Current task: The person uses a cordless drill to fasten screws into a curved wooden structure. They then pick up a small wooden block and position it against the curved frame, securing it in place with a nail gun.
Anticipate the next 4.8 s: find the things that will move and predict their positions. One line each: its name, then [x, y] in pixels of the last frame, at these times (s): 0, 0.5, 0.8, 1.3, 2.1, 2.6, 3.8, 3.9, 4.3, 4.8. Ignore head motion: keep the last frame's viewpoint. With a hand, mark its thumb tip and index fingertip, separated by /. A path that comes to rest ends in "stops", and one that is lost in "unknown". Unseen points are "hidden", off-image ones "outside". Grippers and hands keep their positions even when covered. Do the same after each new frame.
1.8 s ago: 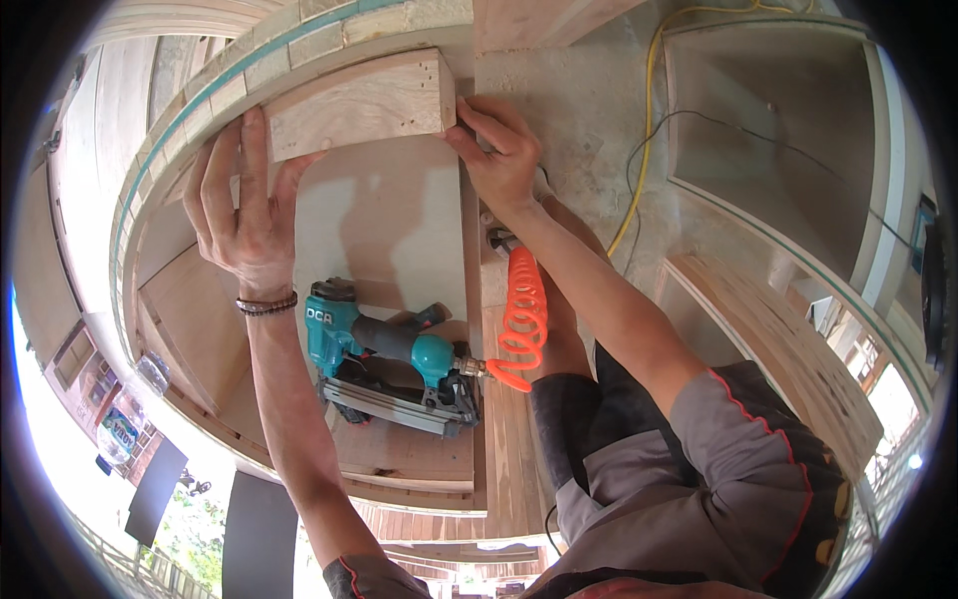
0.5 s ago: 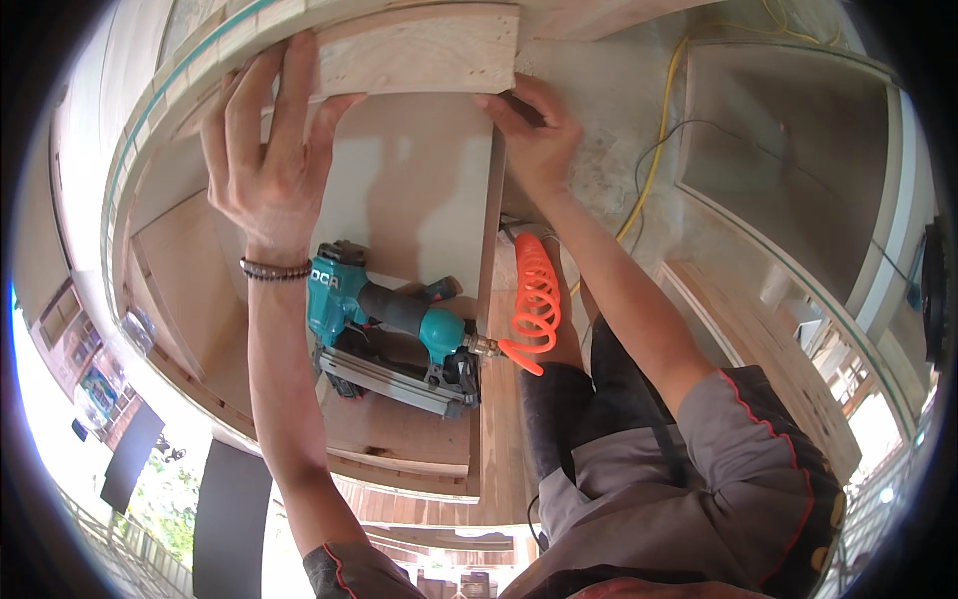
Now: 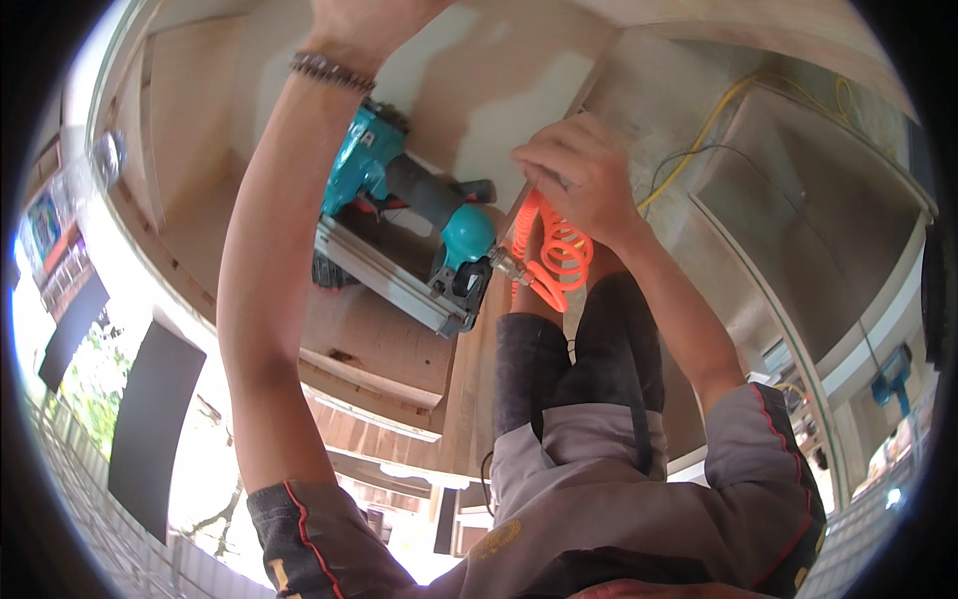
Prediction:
teal pneumatic nail gun: [407, 202] [407, 202] [407, 202] [384, 192] [367, 196] [364, 198] [413, 193] stops
small thin wooden shim: hidden hidden hidden hidden hidden hidden [606, 73] [641, 63] [612, 25] [607, 32]
left hand: outside outside [424, 122]/[448, 62] [447, 227]/[459, 212] [421, 229]/[432, 217] [407, 237]/[426, 216] [546, 12]/outside outside outside outside
right hand: [530, 163]/[526, 150] [493, 189]/[476, 177] [486, 178]/[468, 171] [469, 174]/[464, 173] [451, 205]/[450, 193] [488, 153]/[487, 142] [610, 93]/[613, 88] [645, 81]/[636, 75] [613, 41]/[614, 34] [597, 41]/[614, 25]

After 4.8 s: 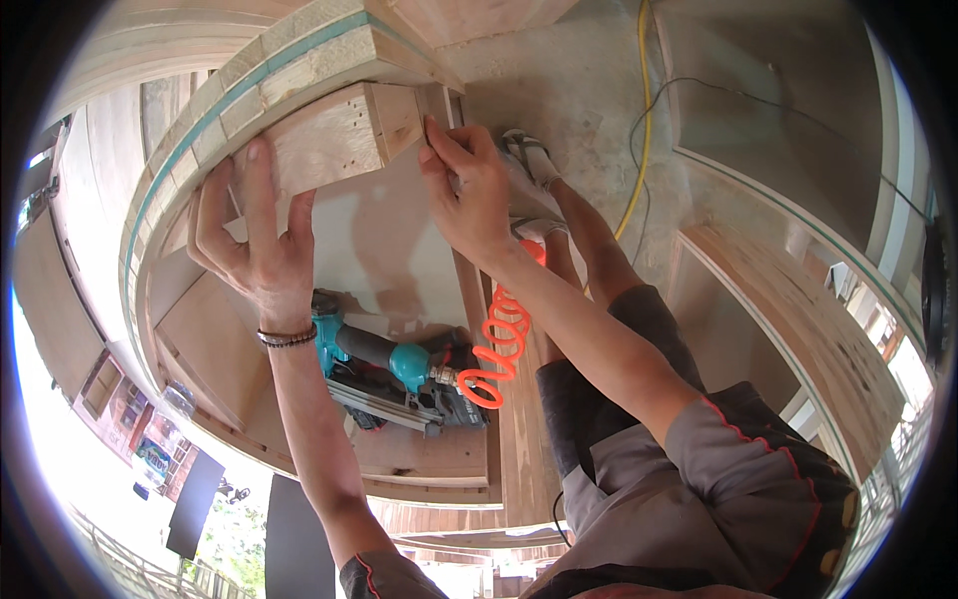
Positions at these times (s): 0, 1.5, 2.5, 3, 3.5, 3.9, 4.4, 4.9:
curved wooden block: [322, 147] [314, 156] [341, 147] [334, 150] [304, 154] [297, 155] stops
left hand: [314, 177]/[261, 145] [295, 187]/[235, 164] [307, 175]/[254, 163] [333, 175]/[184, 238] [322, 173]/[174, 250] [186, 225]/[182, 240] [182, 214]/[192, 223] [176, 212]/[186, 218]
right hand: [423, 150]/[427, 120] [428, 162]/[425, 131] [432, 174]/[440, 129] [469, 137]/[467, 118] [417, 106]/[430, 104] [413, 98]/[408, 112] [410, 101]/[405, 117] [430, 92]/[411, 116]

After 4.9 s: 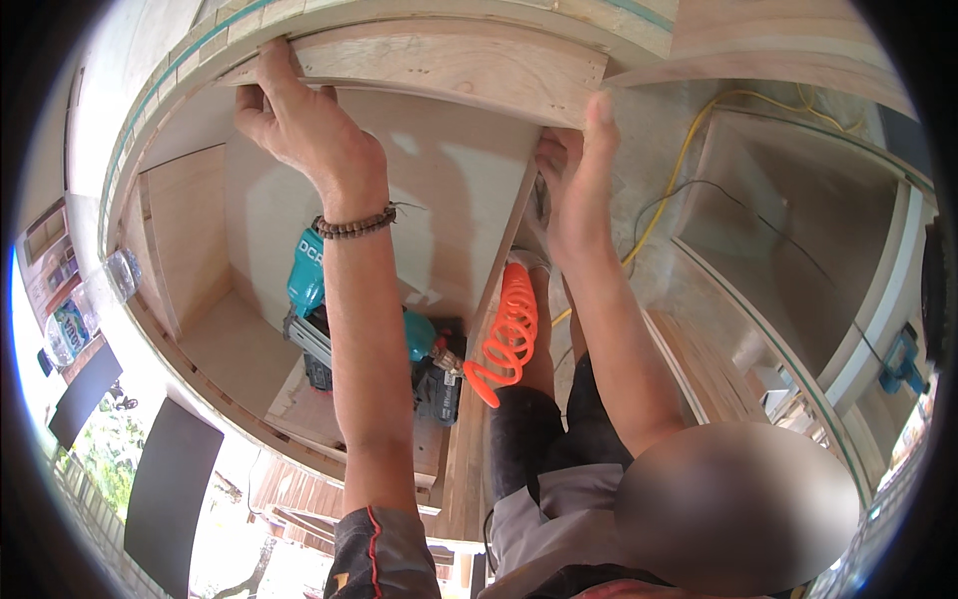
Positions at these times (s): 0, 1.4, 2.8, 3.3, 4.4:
left hand: [277, 41]/[256, 67] [284, 56]/[270, 55] [303, 51]/[251, 66] [304, 50]/[243, 72] [358, 54]/[267, 49]
right hand: [604, 99]/[535, 104] [549, 107]/[532, 125] [609, 117]/[560, 112] [605, 111]/[559, 106] [577, 104]/[527, 123]

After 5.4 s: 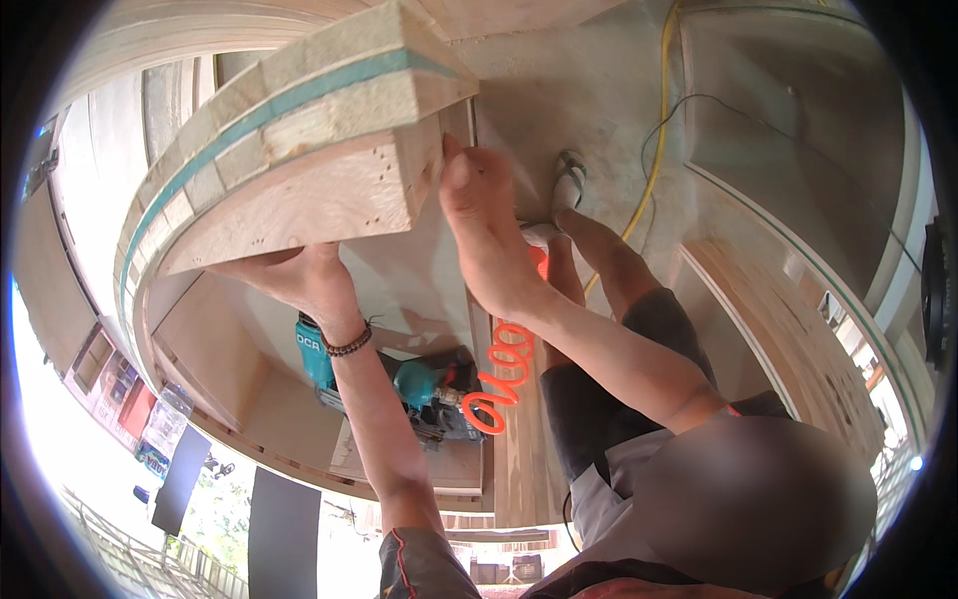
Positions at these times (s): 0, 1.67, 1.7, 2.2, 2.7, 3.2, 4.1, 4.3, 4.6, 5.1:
curved wooden block: [307, 202] [309, 188] [310, 190] [303, 194] [316, 190] [319, 181] [327, 190] [345, 163] [333, 158] [328, 146]
left hand: [339, 191]/[190, 227] [293, 185]/[228, 208] [291, 186]/[225, 211] [308, 191]/[206, 235] [306, 187]/[209, 234] [319, 184]/[206, 230] [356, 201]/[238, 228] [363, 179]/[226, 220] [395, 189]/[189, 256] [386, 184]/[197, 246]
right hand: [440, 180]/[442, 146] [434, 170]/[451, 150] [434, 170]/[452, 150] [428, 171]/[451, 152] [433, 173]/[455, 150] [437, 169]/[456, 147] [458, 173]/[454, 154] [467, 165]/[458, 146] [464, 170]/[456, 150] [455, 169]/[454, 146]

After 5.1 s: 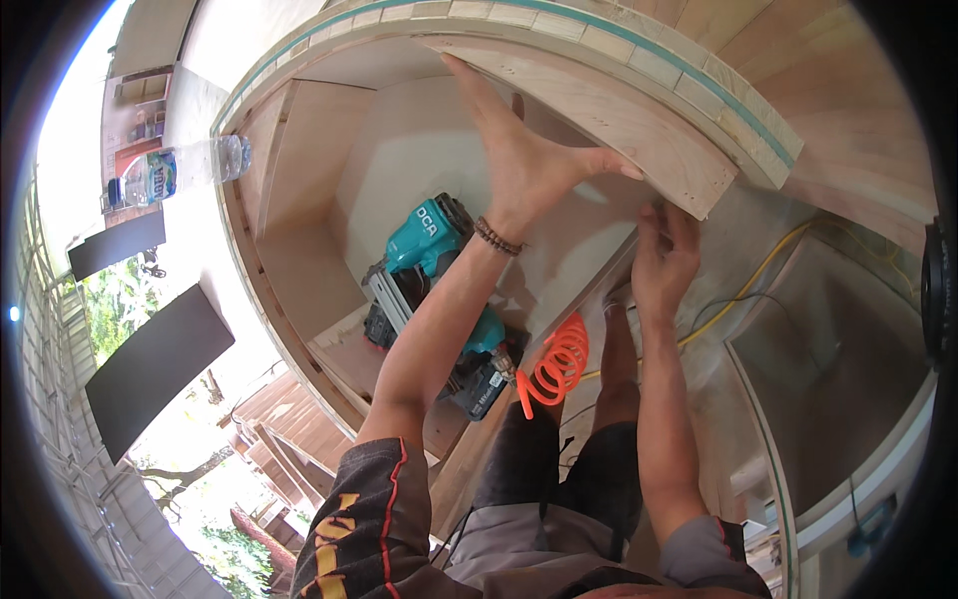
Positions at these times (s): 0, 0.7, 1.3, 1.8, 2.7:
curved wooden block: [606, 117] [600, 103] [588, 91] [588, 90] [607, 97]
teal pneumatic nail gun: [425, 270] [425, 270] [425, 270] [425, 267] [537, 319]
left hand: [631, 178]/[444, 63] [649, 173]/[462, 59] [657, 168]/[468, 57] [659, 169]/[478, 55] [650, 170]/[469, 57]
right hand: [649, 210]/[656, 196] [577, 295]/[591, 277] [450, 433]/[430, 389] [445, 382]/[448, 316] [540, 349]/[545, 312]

